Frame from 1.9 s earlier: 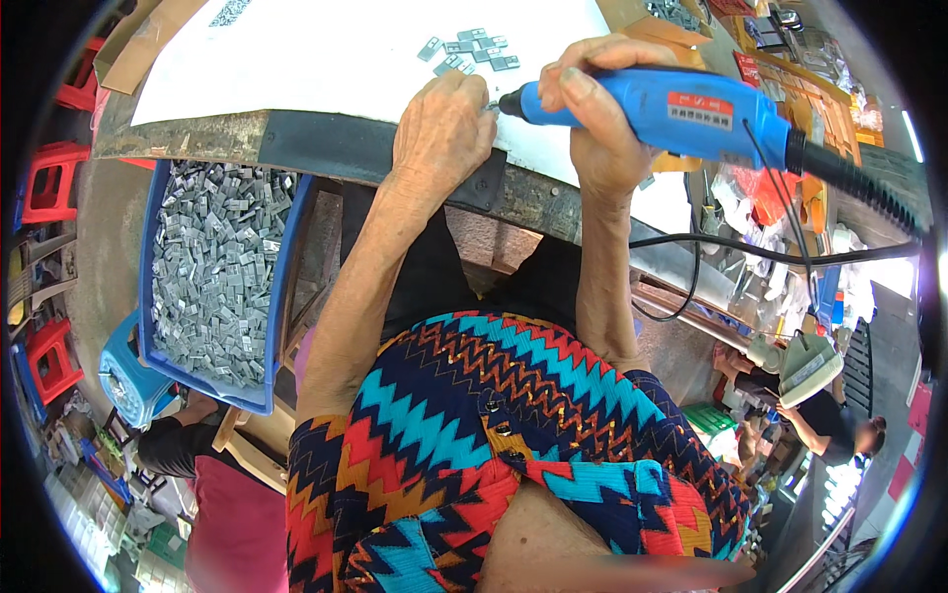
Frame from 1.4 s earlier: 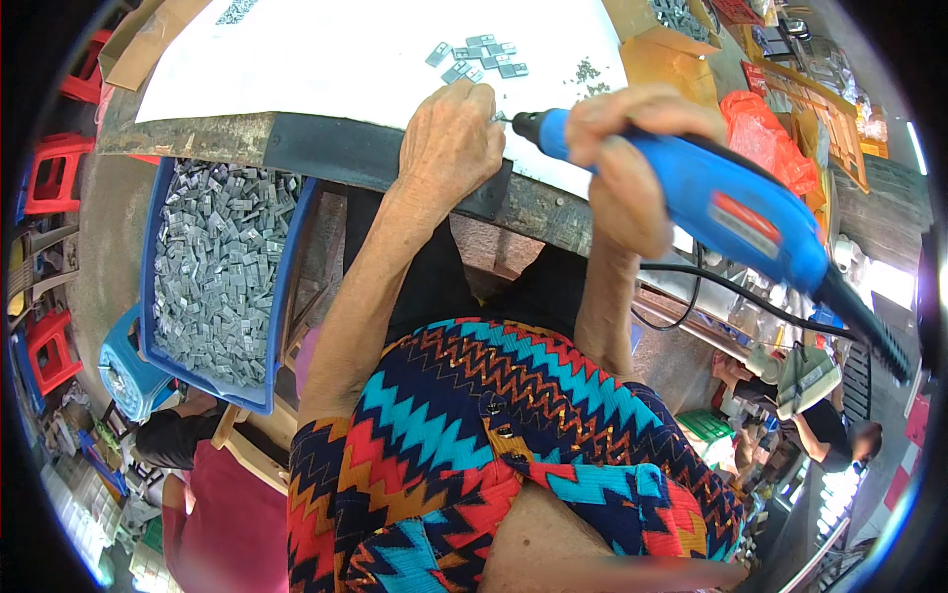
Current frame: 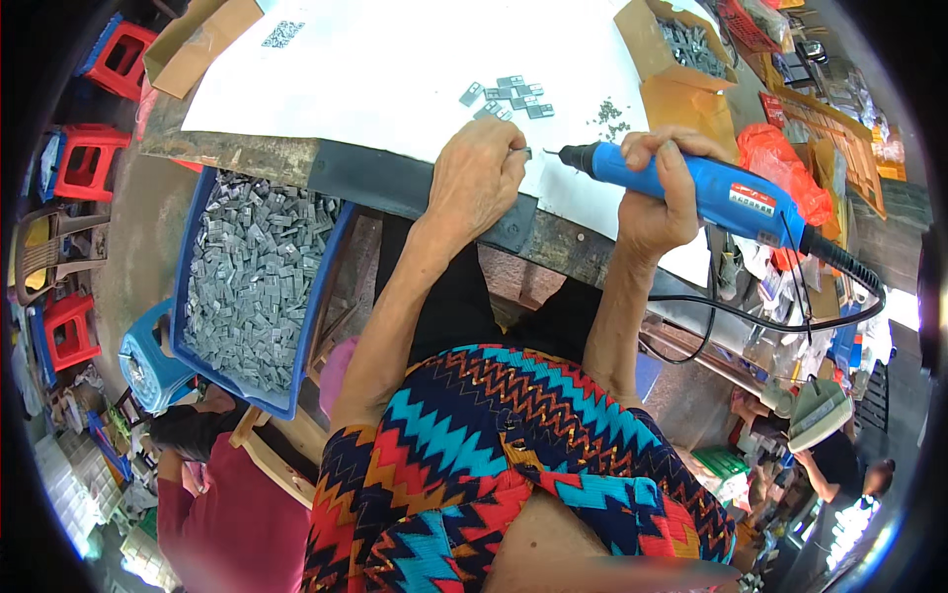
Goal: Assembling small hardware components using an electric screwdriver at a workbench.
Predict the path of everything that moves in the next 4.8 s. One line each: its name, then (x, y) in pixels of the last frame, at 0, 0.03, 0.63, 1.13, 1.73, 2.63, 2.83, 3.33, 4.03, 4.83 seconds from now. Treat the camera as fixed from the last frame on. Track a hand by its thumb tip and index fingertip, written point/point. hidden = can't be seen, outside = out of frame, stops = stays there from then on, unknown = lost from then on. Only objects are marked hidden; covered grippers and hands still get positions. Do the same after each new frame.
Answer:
blue electric screwdriver: (704, 190) (706, 191) (715, 200) (721, 211) (726, 211) (724, 210) (724, 207) (732, 225) stops
small grey metal plate: (526, 153) (522, 151) (392, 104) stops
small grey metal plate: (501, 114) (501, 114) (501, 114) (501, 114) (501, 114) (501, 114) (501, 114) (501, 114) (519, 134) (524, 154)
left hand: (519, 156)/(515, 145) (519, 153)/(514, 143) (507, 155)/(521, 132) (538, 175)/(537, 163) (532, 169)/(537, 167) (536, 174)/(543, 162) (531, 174)/(538, 157) (486, 117)/(478, 100) (506, 131)/(509, 113) (516, 152)/(519, 139)
right hand: (665, 151)/(691, 137) (668, 154)/(692, 141) (678, 162)/(704, 146) (699, 176)/(710, 160) (721, 187)/(727, 164) (721, 182)/(723, 162) (720, 182)/(724, 162) (718, 188)/(735, 175) (714, 192)/(732, 172) (708, 186)/(724, 173)

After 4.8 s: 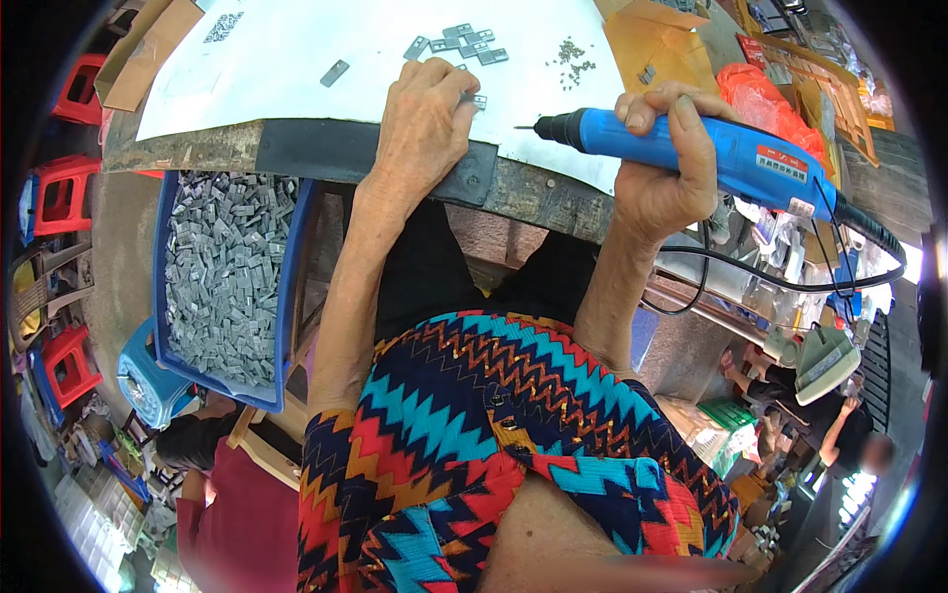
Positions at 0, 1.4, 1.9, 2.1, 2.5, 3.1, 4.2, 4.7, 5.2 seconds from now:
blue electric screwdriver: (708, 151) (623, 38) (618, 35) (613, 32) (610, 27) (677, 79) (721, 118) (723, 129) (695, 119)
small grey metal plate: (476, 102) (488, 116) (487, 117) (487, 117) (488, 116) (487, 116) (478, 112) (464, 100) (413, 90)
left hand: (470, 104)/(472, 90) (481, 118)/(477, 108) (479, 119)/(473, 112) (480, 119)/(473, 113) (479, 118)/(473, 107) (479, 118)/(473, 110) (477, 118)/(482, 107) (467, 104)/(471, 89) (392, 82)/(393, 63)
right hand: (684, 111)/(700, 97) (544, 9)/outside (512, 18)/(540, 4) (509, 19)/(532, 9) (500, 28)/(537, 6) (590, 51)/(607, 14) (683, 67)/(703, 64) (689, 77)/(707, 73) (662, 75)/(675, 63)

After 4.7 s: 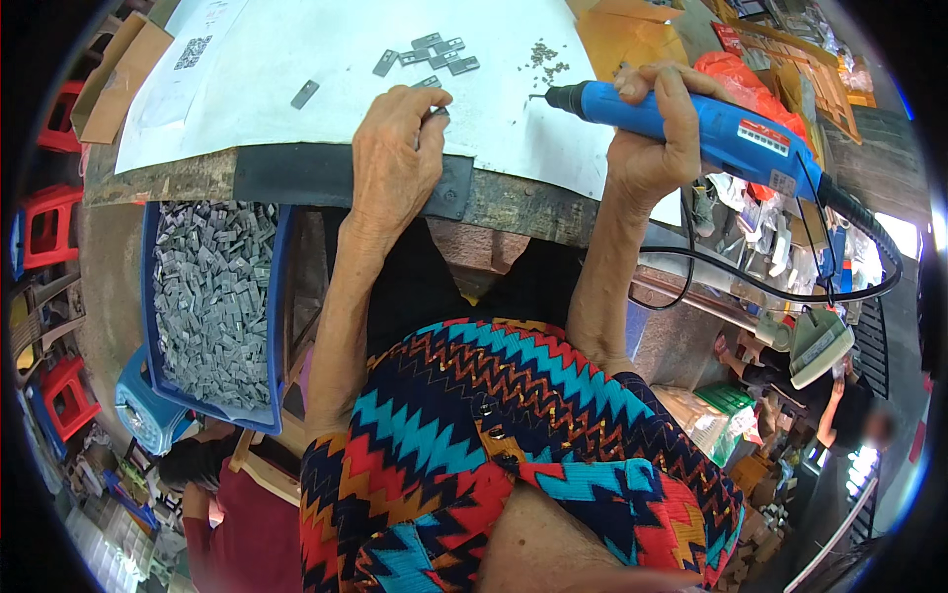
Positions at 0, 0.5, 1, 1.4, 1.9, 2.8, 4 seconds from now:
blue electric screwdriver: (704, 127) (674, 120) (672, 128) (676, 128) (686, 131) (684, 134) (677, 136)
small grey metal plate: (438, 113) (387, 106) (339, 103) stops
left hand: (441, 116)/(444, 100) (365, 99)/(364, 79) (477, 124)/(461, 112) (475, 123)/(464, 114) (474, 124)/(464, 114) (478, 130)/(469, 118) (473, 131)/(470, 123)
right hand: (667, 77)/(685, 71) (638, 76)/(652, 63) (640, 86)/(652, 72) (648, 84)/(657, 71) (667, 93)/(677, 85) (669, 99)/(681, 87) (650, 94)/(661, 82)

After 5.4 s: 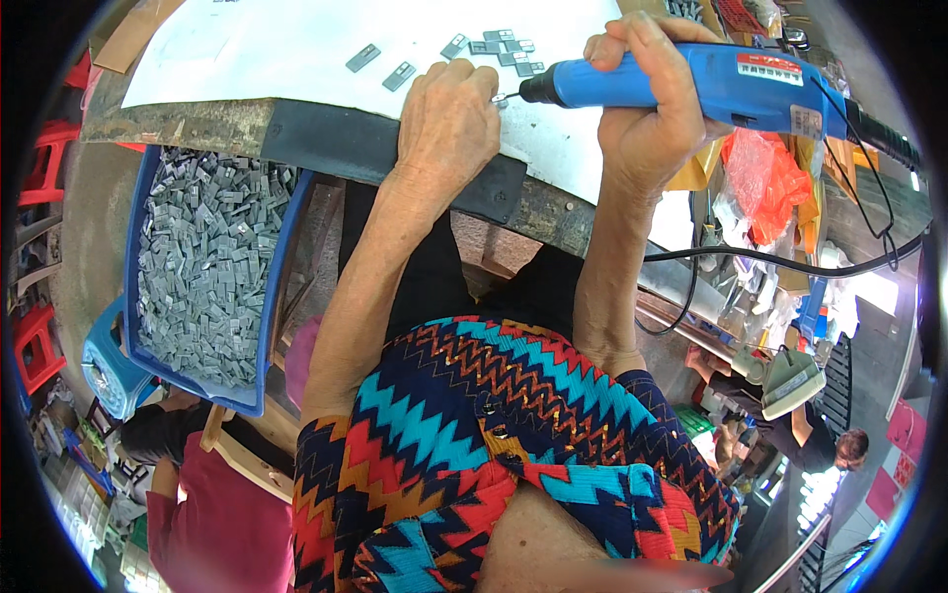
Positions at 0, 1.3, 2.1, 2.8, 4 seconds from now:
blue electric screwdriver: (711, 82) (669, 54) (678, 81) (736, 189) (718, 168)
small grey metal plate: (499, 101) (498, 104) hidden hidden (323, 53)
left hand: (486, 101)/(482, 93) (488, 107)/(480, 97) (502, 109)/(498, 88) (442, 79)/(440, 73) (498, 116)/(500, 104)
right hand: (647, 29)/(668, 18) (578, 20)/(605, 6) (567, 52)/(595, 28) (718, 171)/(742, 136) (674, 126)/(699, 112)

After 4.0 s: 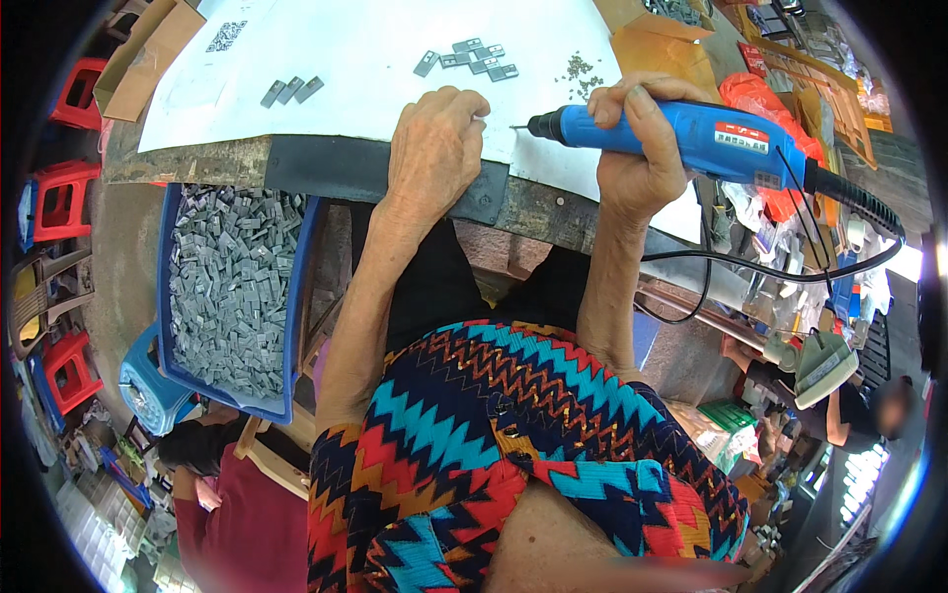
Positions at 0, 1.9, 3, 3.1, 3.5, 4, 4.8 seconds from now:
blue electric screwdriver: (689, 136) (726, 159) (749, 198) (751, 199) (737, 184) (701, 113) (632, 45)
small grey metal plate: (425, 62) (425, 62) (432, 59) (431, 59) (447, 93) (482, 110) (490, 112)
left hand: (478, 122)/(479, 111) (493, 128)/(493, 116) (428, 69)/(423, 52) (424, 70)/(420, 52) (437, 97)/(434, 80) (474, 115)/(473, 98) (476, 115)/(474, 107)
right hand: (633, 101)/(659, 82) (722, 132)/(749, 99) (732, 168)/(758, 143) (732, 168)/(757, 144) (713, 155)/(735, 130) (650, 67)/(666, 45) (559, 21)/(569, 1)

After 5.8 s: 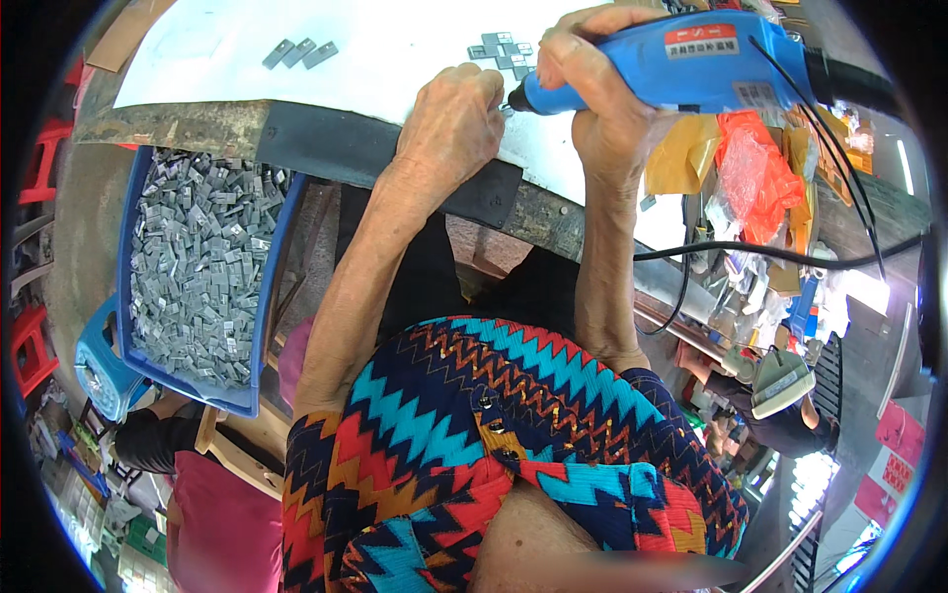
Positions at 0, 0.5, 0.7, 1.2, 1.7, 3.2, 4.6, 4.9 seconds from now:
blue electric screwdriver: (674, 62) (679, 190) (735, 204) (749, 190) (736, 150) (747, 185) (749, 186) (753, 192)
small grey metal plate: (505, 111) (494, 107) (490, 105) (478, 101) (424, 83) (416, 81) stops
left hand: (489, 113)/(489, 100) (500, 122)/(494, 120) (500, 121)/(492, 111) (471, 103)/(463, 94) (410, 86)/(422, 64) (525, 122)/(523, 110) (528, 124)/(528, 112) (529, 123)/(531, 113)
right hand: (563, 41)/(609, 23) (571, 149)/(624, 121) (655, 171)/(696, 128) (731, 146)/(749, 147) (706, 102)/(724, 104) (732, 153)/(740, 128) (740, 153)/(748, 133) (747, 158)/(753, 141)

